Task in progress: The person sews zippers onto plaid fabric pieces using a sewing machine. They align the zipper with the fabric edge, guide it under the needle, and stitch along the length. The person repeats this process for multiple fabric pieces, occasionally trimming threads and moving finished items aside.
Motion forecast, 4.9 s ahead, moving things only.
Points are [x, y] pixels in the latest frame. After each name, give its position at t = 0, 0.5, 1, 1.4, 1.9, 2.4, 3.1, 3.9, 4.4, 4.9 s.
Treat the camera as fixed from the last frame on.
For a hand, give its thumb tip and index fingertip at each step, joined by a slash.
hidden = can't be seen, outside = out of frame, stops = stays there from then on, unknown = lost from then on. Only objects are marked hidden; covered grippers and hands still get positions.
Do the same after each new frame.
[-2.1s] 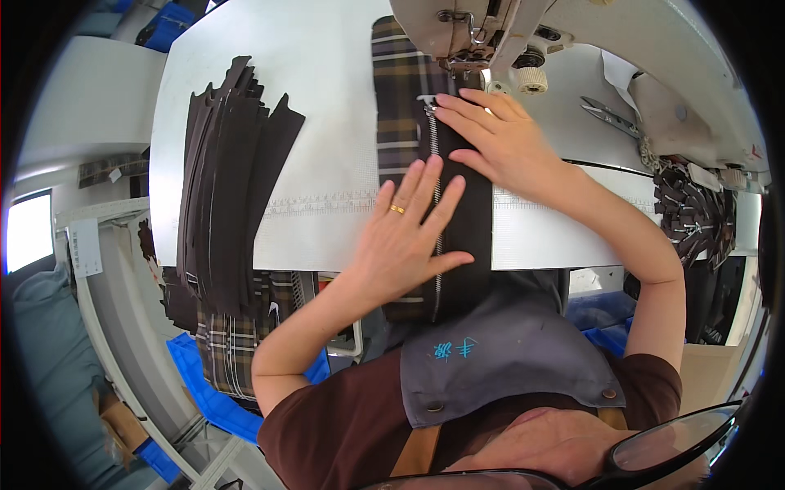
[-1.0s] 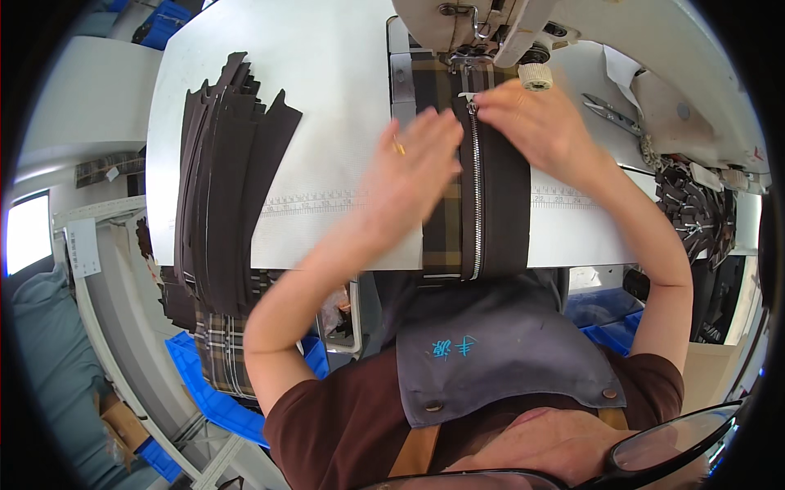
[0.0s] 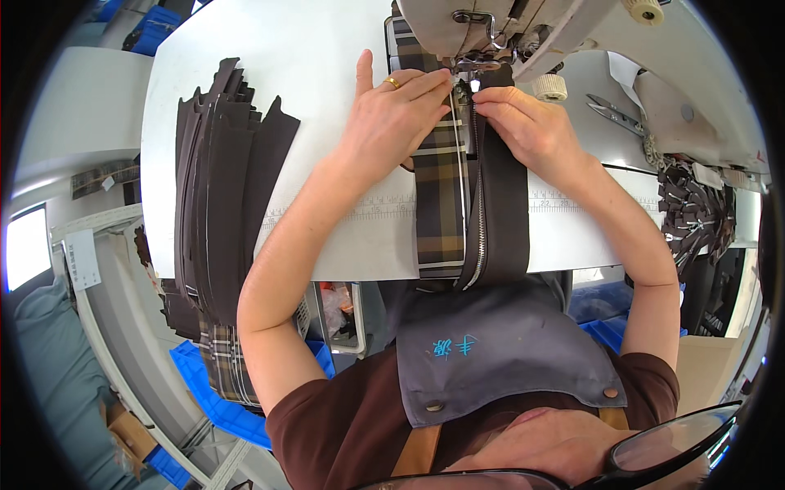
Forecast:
plaid fabric panel with zipper: [472, 171] [469, 170] [470, 170] [470, 171] [470, 172] [472, 173] [471, 176] [475, 159] [477, 155] [475, 161]
left hand: [441, 108]/[445, 84] [443, 120]/[453, 98] [447, 118]/[450, 98] [450, 120]/[451, 99] [448, 121]/[453, 100] [443, 184]/[451, 162] [444, 128]/[454, 104] [350, 159]/[342, 148] [237, 150]/[220, 151] [177, 153]/[168, 149]
right hand: [493, 119]/[487, 107] [488, 119]/[481, 108] [494, 122]/[485, 106] [494, 123]/[486, 106] [493, 125]/[483, 109] [485, 133]/[477, 115] [475, 140]/[468, 110] [488, 134]/[470, 105] stops

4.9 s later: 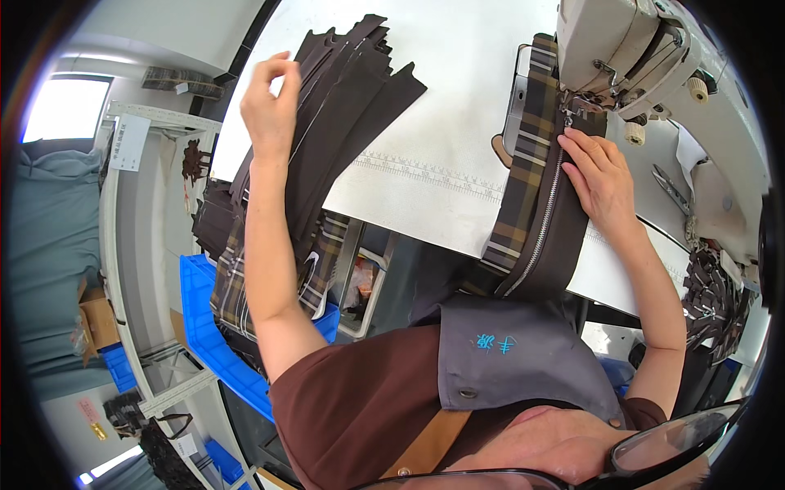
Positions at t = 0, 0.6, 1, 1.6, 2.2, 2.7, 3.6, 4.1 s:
dark brown fabric strip: [280, 153] [382, 234] [419, 235] [468, 217] [515, 200] [515, 192] stops
left hand: [302, 68]/[294, 62] [415, 190]/[432, 184] [391, 185]/[435, 159] [467, 178]/[502, 158] [527, 140]/[552, 132] [527, 139]/[545, 130] [521, 145]/[557, 136] [523, 144]/[558, 138]
right hand: [569, 164]/[565, 138] [566, 165]/[566, 141] [563, 166]/[562, 142] [561, 169]/[566, 147] [559, 172]/[566, 149] [559, 176]/[564, 153] [562, 175]/[567, 152] [571, 142]/[573, 123]

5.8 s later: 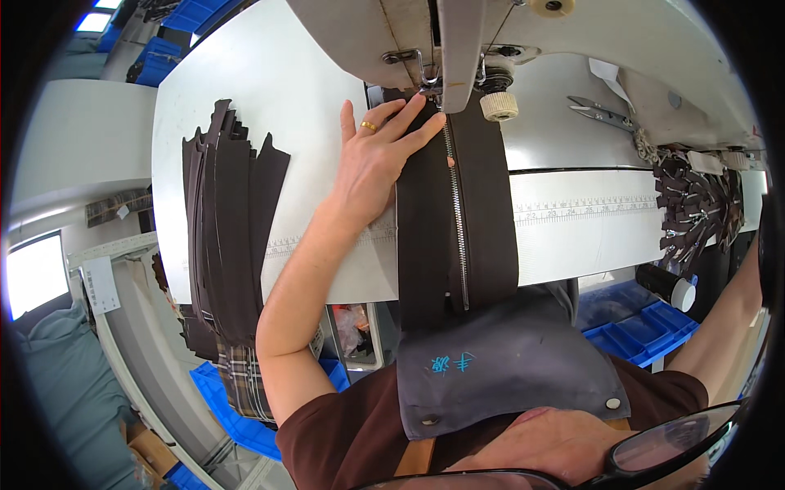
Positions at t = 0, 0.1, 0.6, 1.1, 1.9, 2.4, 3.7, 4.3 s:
left hand: [428, 162]/[441, 117] [427, 161]/[440, 117] [426, 161]/[436, 117] [431, 160]/[440, 116] [417, 151]/[445, 114] [399, 145]/[424, 126] [395, 152]/[432, 135] [395, 137]/[429, 119]

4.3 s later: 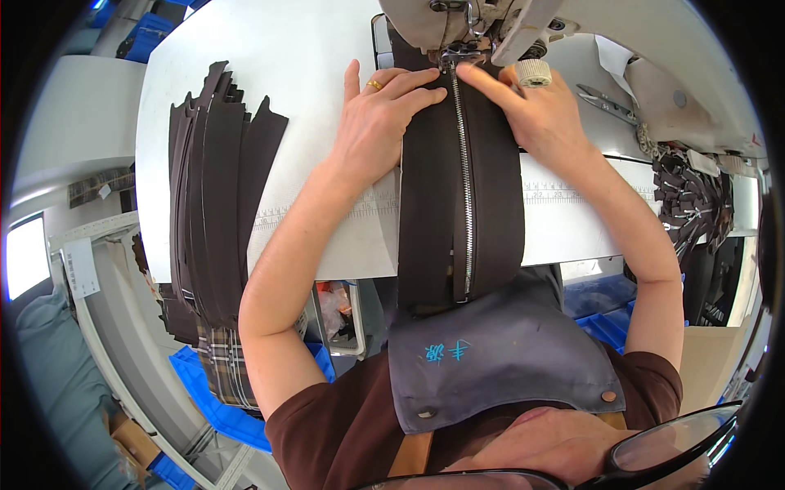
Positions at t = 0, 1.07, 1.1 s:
left hand: [400, 108]/[437, 92] [415, 250]/[445, 235] [413, 251]/[447, 236]
right hand: [504, 95]/[464, 68] [500, 240]/[479, 215] [499, 241]/[478, 215]

